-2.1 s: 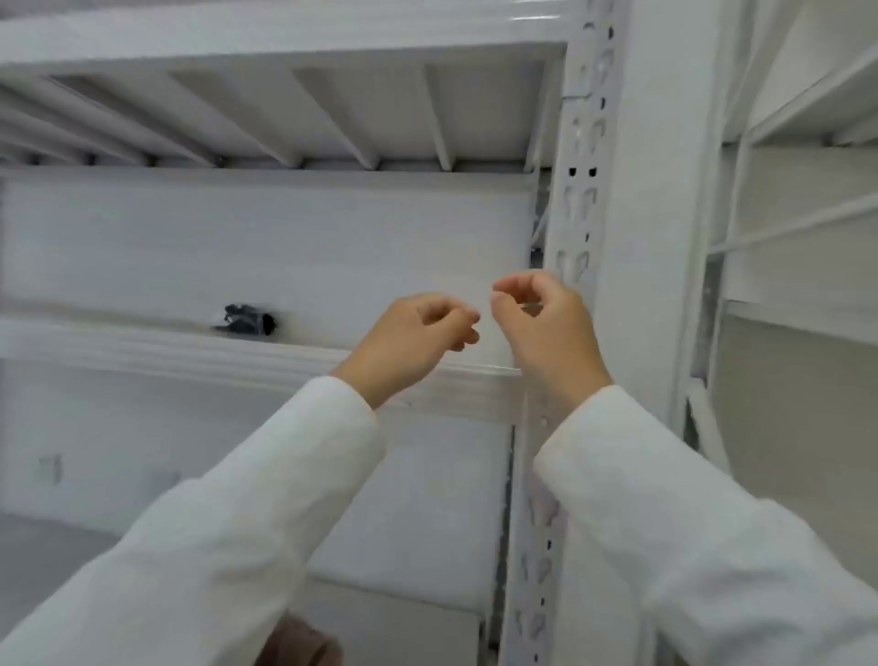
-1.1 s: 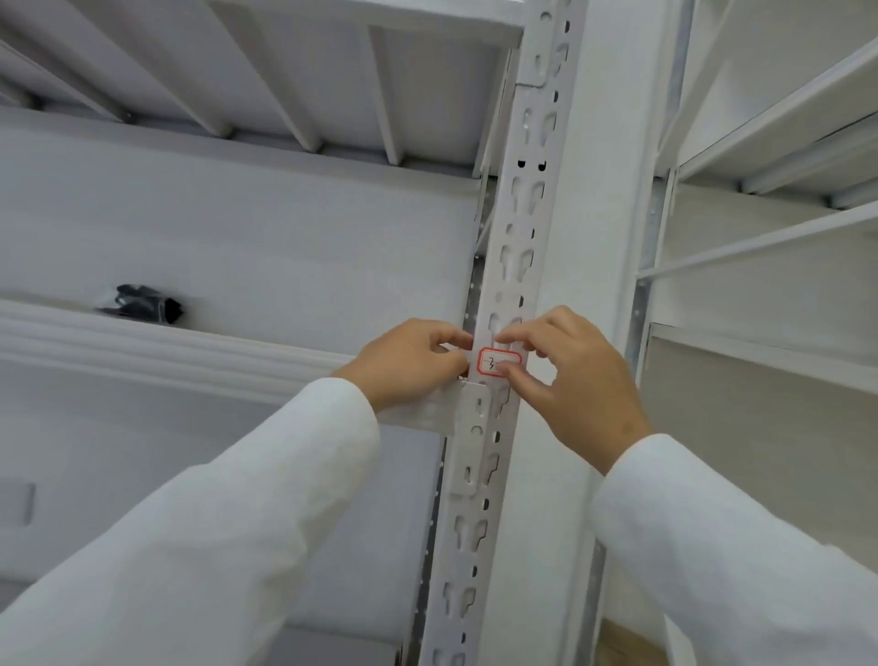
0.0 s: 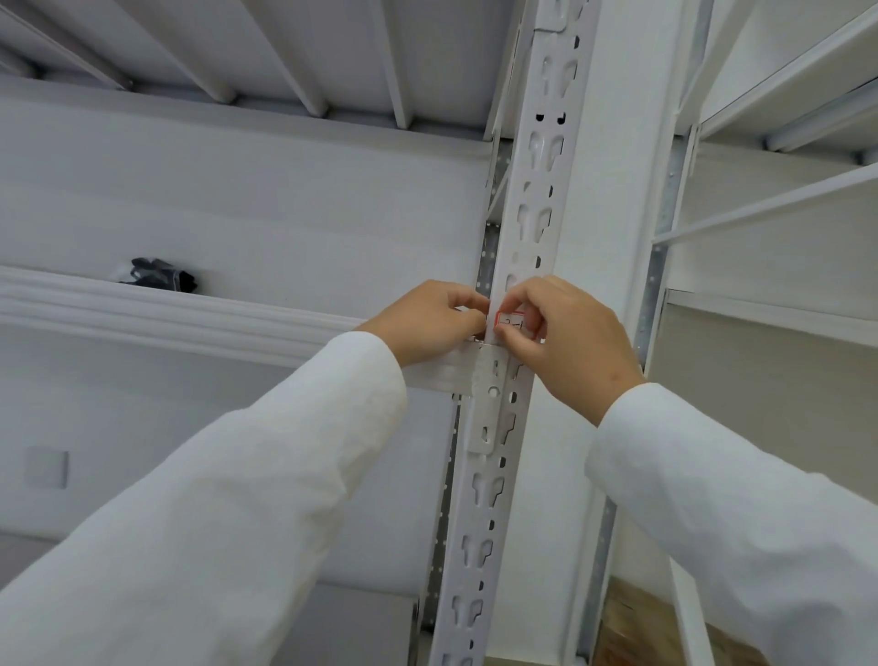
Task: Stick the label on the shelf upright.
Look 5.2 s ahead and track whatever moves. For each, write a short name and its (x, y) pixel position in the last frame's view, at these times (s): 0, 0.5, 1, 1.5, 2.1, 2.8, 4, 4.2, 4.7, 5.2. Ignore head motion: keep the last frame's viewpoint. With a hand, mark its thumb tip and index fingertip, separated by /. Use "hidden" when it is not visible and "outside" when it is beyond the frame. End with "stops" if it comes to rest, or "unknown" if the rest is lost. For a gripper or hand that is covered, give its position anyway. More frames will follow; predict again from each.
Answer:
left hand: (486, 320)/(506, 318) (487, 321)/(507, 324) (496, 331)/(505, 313) (492, 332)/(504, 313) (487, 329)/(506, 314) (488, 331)/(505, 314) (504, 338)/(508, 317) stops

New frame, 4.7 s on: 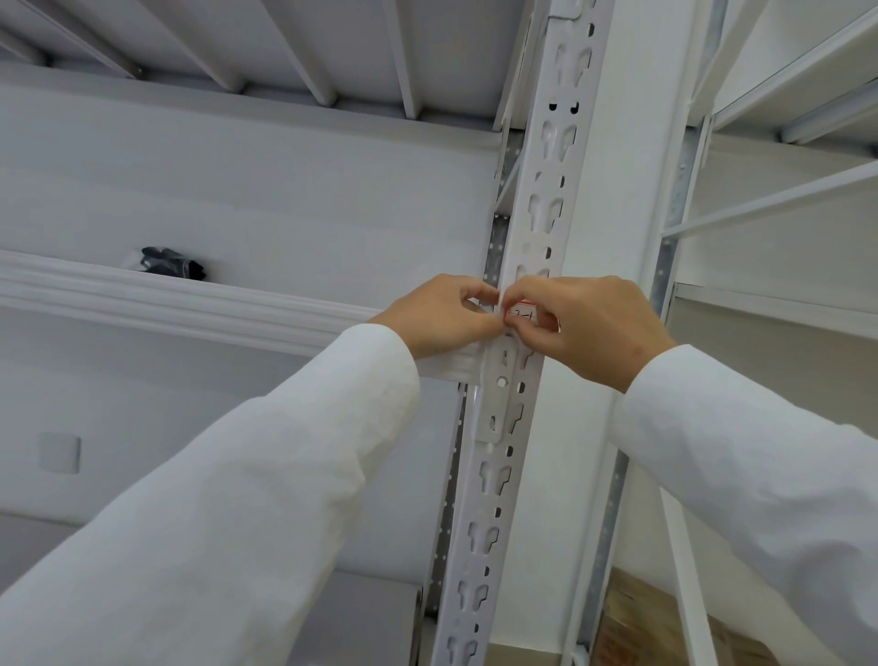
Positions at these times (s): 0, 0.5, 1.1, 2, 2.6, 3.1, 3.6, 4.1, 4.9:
right hand: (511, 315)/(505, 309) (509, 316)/(508, 302) (521, 294)/(523, 290) (513, 274)/(514, 270) (514, 277)/(517, 270) (526, 283)/(521, 274) (509, 277)/(516, 278) (515, 289)/(539, 296) (543, 315)/(553, 303)

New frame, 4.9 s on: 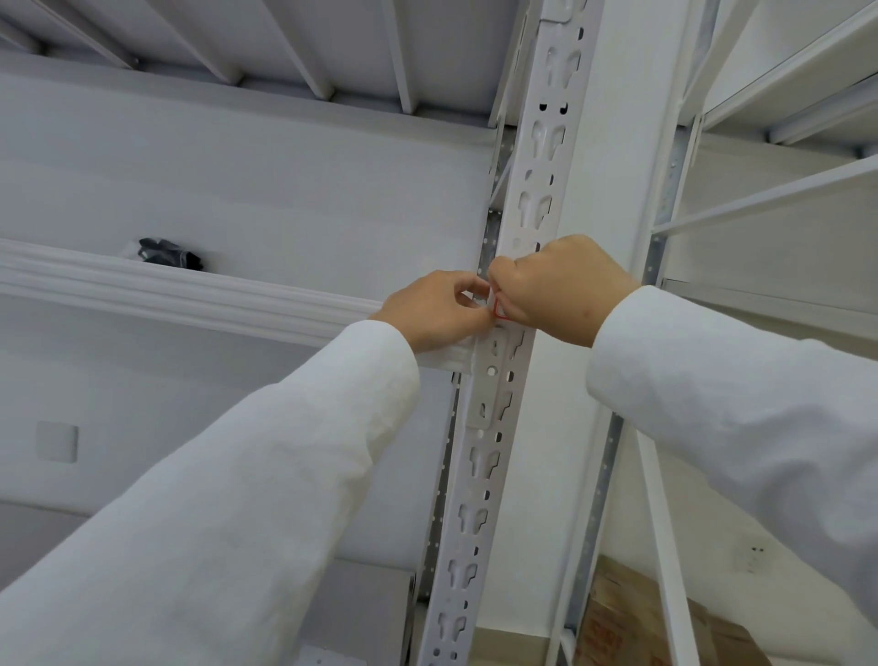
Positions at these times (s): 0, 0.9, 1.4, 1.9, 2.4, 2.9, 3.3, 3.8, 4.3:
right hand: (532, 308)/(540, 296) (500, 275)/(506, 272) (535, 287)/(529, 273) (507, 295)/(506, 286) (529, 310)/(533, 304) (510, 295)/(513, 294) (508, 288)/(512, 288) (511, 284)/(516, 281) (507, 276)/(514, 277)

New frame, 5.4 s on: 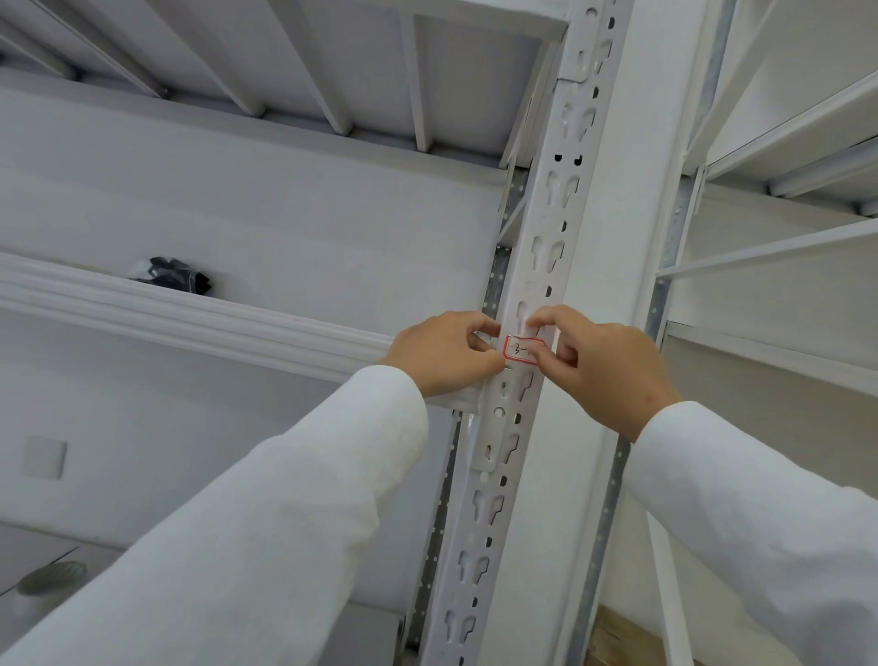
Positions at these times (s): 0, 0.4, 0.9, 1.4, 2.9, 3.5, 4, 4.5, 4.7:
right hand: (531, 341)/(531, 326) (526, 332)/(529, 333) (537, 336)/(538, 332) (533, 328)/(538, 330) (546, 340)/(555, 342) (543, 338)/(548, 346) (546, 351)/(547, 354) (543, 354)/(548, 362) (551, 356)/(552, 338)

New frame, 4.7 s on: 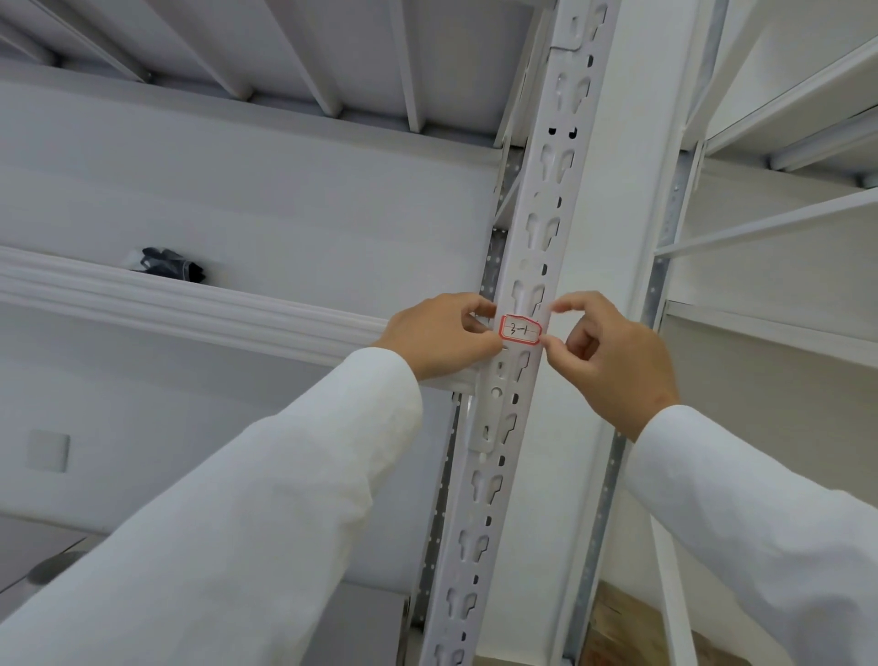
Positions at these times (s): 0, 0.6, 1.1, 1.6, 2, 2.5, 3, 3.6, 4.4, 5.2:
right hand: (547, 335)/(548, 317) (534, 328)/(534, 327) (541, 333)/(541, 333) (533, 332)/(536, 328) (538, 321)/(541, 327) (534, 338)/(536, 318) (535, 324)/(533, 333) (541, 322)/(536, 333) (537, 328)/(535, 339) (537, 329)/(536, 344)

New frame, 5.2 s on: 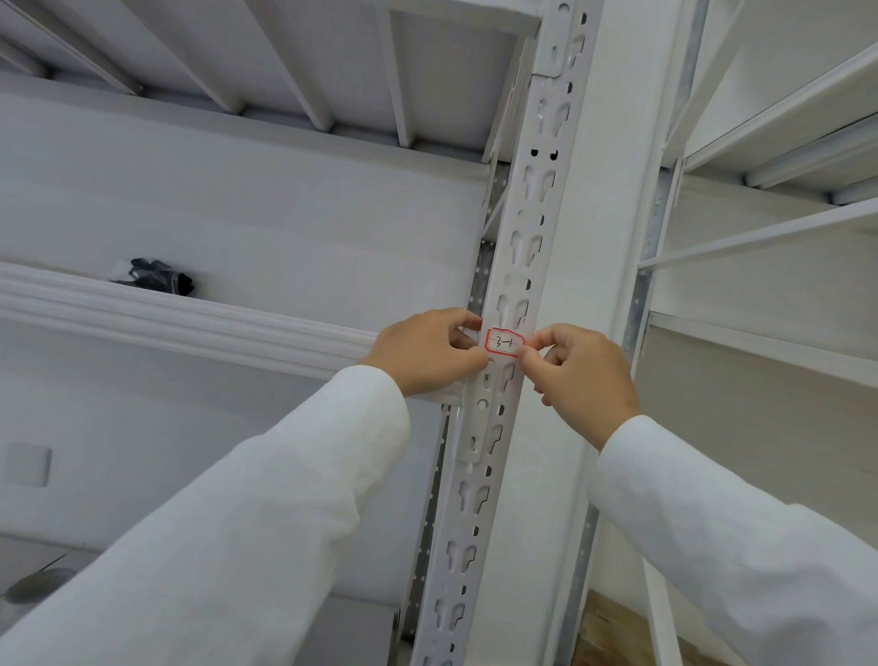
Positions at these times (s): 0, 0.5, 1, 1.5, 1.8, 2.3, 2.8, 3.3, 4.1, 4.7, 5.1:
small white label with red border: (505, 342) (505, 342) (504, 343) (503, 341) (503, 342) (498, 342) (499, 341) (495, 341) (495, 343) (492, 343) (488, 362)
left hand: (480, 350)/(489, 327) (499, 338)/(489, 329) (501, 322)/(492, 339) (497, 319)/(491, 335) (498, 320)/(492, 336) (498, 320)/(493, 334) (498, 319)/(491, 335) (493, 323)/(492, 337) (485, 330)/(498, 340) (464, 333)/(494, 336) (467, 332)/(497, 335)
right hand: (522, 343)/(521, 356) (517, 345)/(517, 357) (512, 341)/(515, 358) (507, 340)/(512, 358) (507, 341)/(511, 357) (502, 335)/(504, 354) (506, 337)/(509, 351) (502, 336)/(507, 354) (503, 341)/(505, 356) (500, 348)/(500, 360) (510, 355)/(510, 369)

